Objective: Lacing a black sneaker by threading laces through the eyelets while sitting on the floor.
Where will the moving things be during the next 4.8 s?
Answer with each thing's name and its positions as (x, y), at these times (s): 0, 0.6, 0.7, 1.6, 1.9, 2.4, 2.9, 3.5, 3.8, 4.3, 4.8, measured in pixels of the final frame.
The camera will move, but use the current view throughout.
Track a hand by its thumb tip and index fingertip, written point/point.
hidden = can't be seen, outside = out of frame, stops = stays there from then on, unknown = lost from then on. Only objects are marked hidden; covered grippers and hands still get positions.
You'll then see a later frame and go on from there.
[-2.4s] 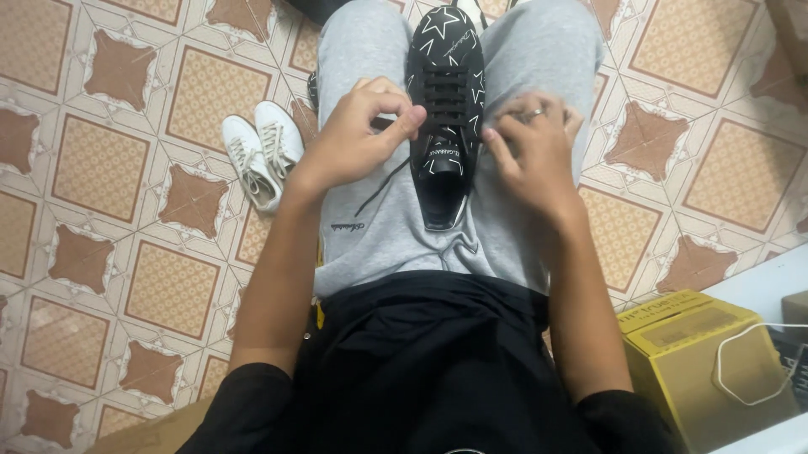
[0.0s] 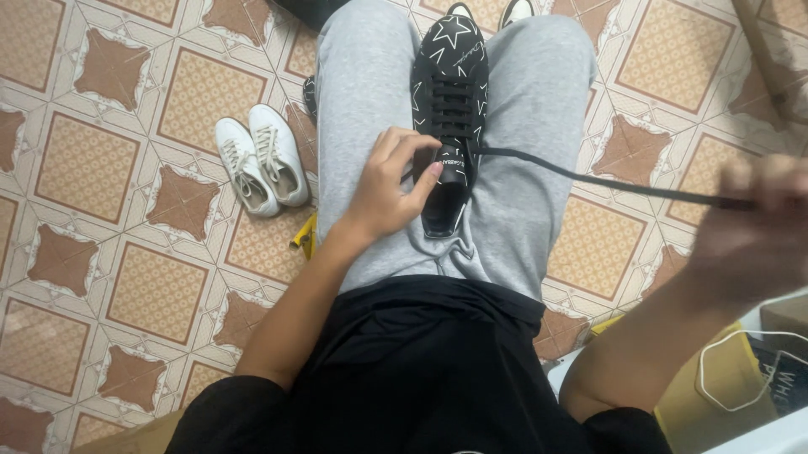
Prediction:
black flat shoelace: (555, 169) (456, 145) (455, 144) (450, 137) (458, 138) (473, 142) (470, 149) (469, 146) stops
left hand: (439, 164)/(440, 144) (451, 157)/(457, 153) (445, 154)/(450, 152) (439, 142)/(447, 138) (430, 140)/(436, 136) (418, 138)/(419, 127) (421, 147)/(420, 138) (419, 146)/(420, 137) stops
right hand: outside/(805, 190) (468, 161)/(470, 149) (459, 159)/(460, 146) (454, 153)/(445, 115) (474, 148)/(466, 125) (543, 144)/(556, 172) (482, 159)/(476, 167) (434, 170)/(442, 153) (430, 165)/(436, 147) (434, 166)/(439, 148) (438, 163)/(438, 151)

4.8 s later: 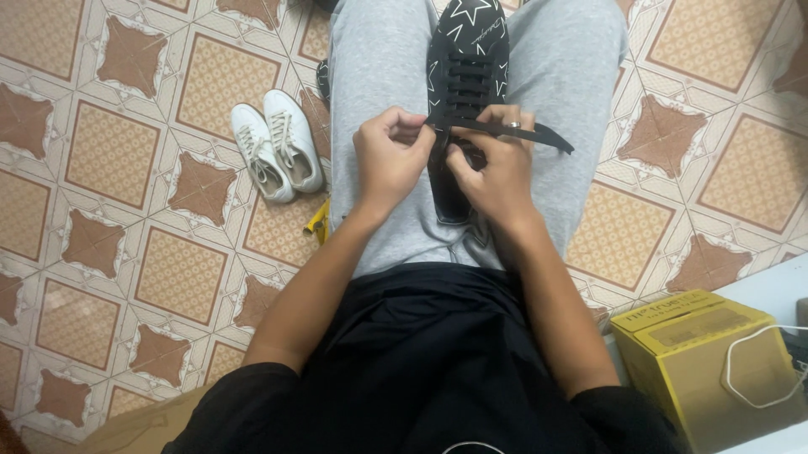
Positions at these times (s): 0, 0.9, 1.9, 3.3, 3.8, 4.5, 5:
black flat shoelace: (480, 126) (483, 121) (480, 143) (540, 154) (546, 157) (578, 169) (475, 131)
left hand: (426, 128)/(428, 121) (438, 123)/(435, 117) (432, 116)/(434, 110) (444, 134)/(443, 131) (465, 152)/(450, 132) (494, 150)/(487, 146) (484, 164)/(482, 179)
right hand: (451, 147)/(452, 134) (451, 138)/(454, 135) (522, 167)/(521, 172) (736, 192)/(737, 198) (768, 211)/(758, 210) outside/(768, 251) (638, 152)/(616, 151)

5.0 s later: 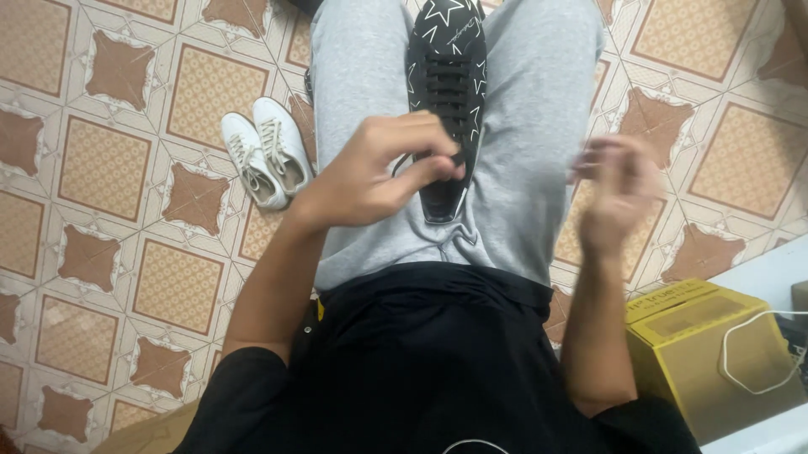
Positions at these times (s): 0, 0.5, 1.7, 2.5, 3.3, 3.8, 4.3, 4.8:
black flat shoelace: (447, 131) (409, 150) (402, 127) (460, 130) (461, 135) (466, 133) (447, 119) (451, 125)
left hand: (457, 164)/(457, 179) (339, 235)/(369, 251) (289, 39)/(301, 62) (462, 136)/(456, 141) (469, 139)/(461, 148) (466, 142)/(460, 146) (446, 128)/(441, 147) (442, 122)/(439, 140)
right hand: (616, 146)/(596, 145) (462, 152)/(474, 133) (467, 147)/(469, 140) (470, 144)/(467, 144) (474, 143)/(474, 139) (483, 141)/(476, 140) (526, 128)/(517, 131) (463, 145)/(469, 134)

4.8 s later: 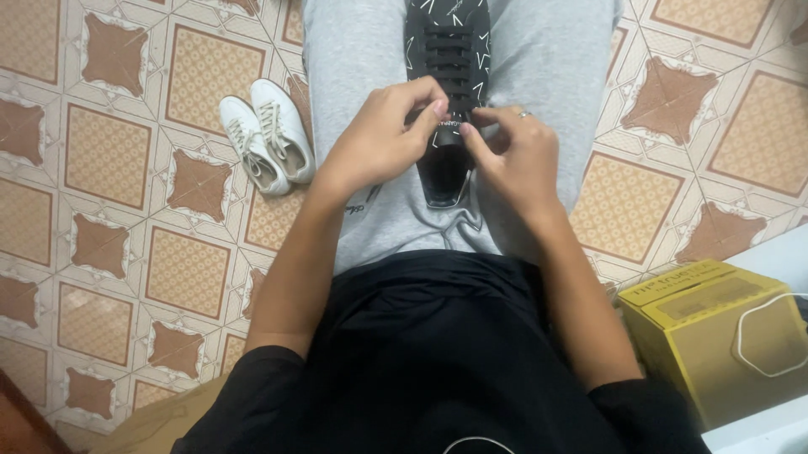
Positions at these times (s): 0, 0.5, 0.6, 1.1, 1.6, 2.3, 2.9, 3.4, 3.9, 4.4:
black flat shoelace: (452, 107) (468, 113) (467, 114) (469, 117) (468, 116) (468, 116) (466, 112) (473, 112) (488, 118) (478, 116)
left hand: (441, 104)/(437, 124) (466, 124)/(463, 128) (465, 126)/(463, 130) (458, 124)/(456, 132) (455, 126)/(453, 130) (455, 123)/(455, 130) (459, 122)/(457, 129) (465, 116)/(461, 138) (447, 76)/(442, 114) (466, 104)/(465, 111)
right hand: (466, 128)/(472, 116) (481, 123)/(479, 123) (483, 121)/(481, 123) (487, 122)/(484, 122) (486, 121)/(483, 122) (484, 122)/(482, 122) (477, 128)/(472, 115) (489, 121)/(481, 119) (566, 110)/(557, 113) (509, 113)/(509, 99)

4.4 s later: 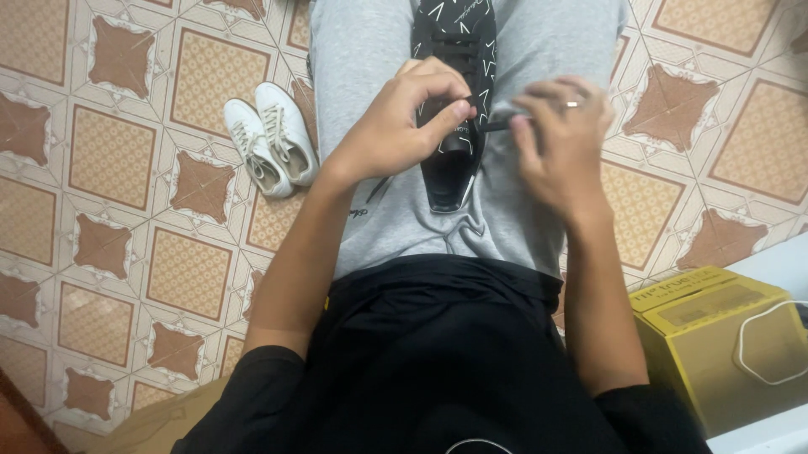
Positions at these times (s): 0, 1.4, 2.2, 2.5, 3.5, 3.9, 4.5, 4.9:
black sneaker with white stars: (453, 91) (455, 91) (456, 91) (456, 93) (452, 96) (455, 94) (445, 91) (433, 72)
black flat shoelace: (482, 121) (551, 130) (486, 125) (484, 128) (481, 132) (484, 137) (475, 133) (468, 119)
left hand: (471, 109)/(470, 116) (467, 130)/(458, 124) (477, 133)/(470, 125) (474, 131)/(469, 132) (474, 146)/(470, 132) (468, 147)/(455, 105) (386, 143)/(380, 157) (317, 112)/(312, 133)
right hand: (513, 119)/(513, 105) (696, 124)/(678, 146) (488, 136)/(491, 124) (492, 127)/(498, 128) (488, 135)/(497, 153) (502, 143)/(522, 161) (588, 142)/(576, 167) (685, 99)/(658, 129)

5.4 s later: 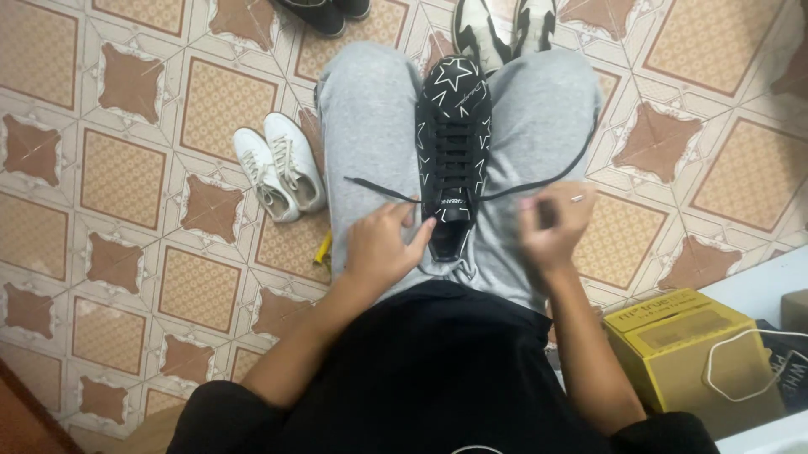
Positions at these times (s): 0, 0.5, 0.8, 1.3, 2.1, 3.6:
black sneaker with white stars: (453, 158) (451, 159) (450, 166) (459, 209) (458, 231) (458, 234)
black flat shoelace: (457, 183) (455, 182) (454, 191) (466, 227) (457, 245) (453, 254)
left hand: (431, 226)/(416, 205) (439, 214)/(426, 187) (437, 213)/(428, 193) (453, 236)/(454, 229) (462, 258)/(464, 257) (433, 263)/(440, 253)
right hand: (525, 197)/(534, 204) (471, 207)/(479, 185) (472, 207)/(482, 205) (462, 237)/(466, 237) (470, 265)/(464, 250) (469, 264)/(468, 257)

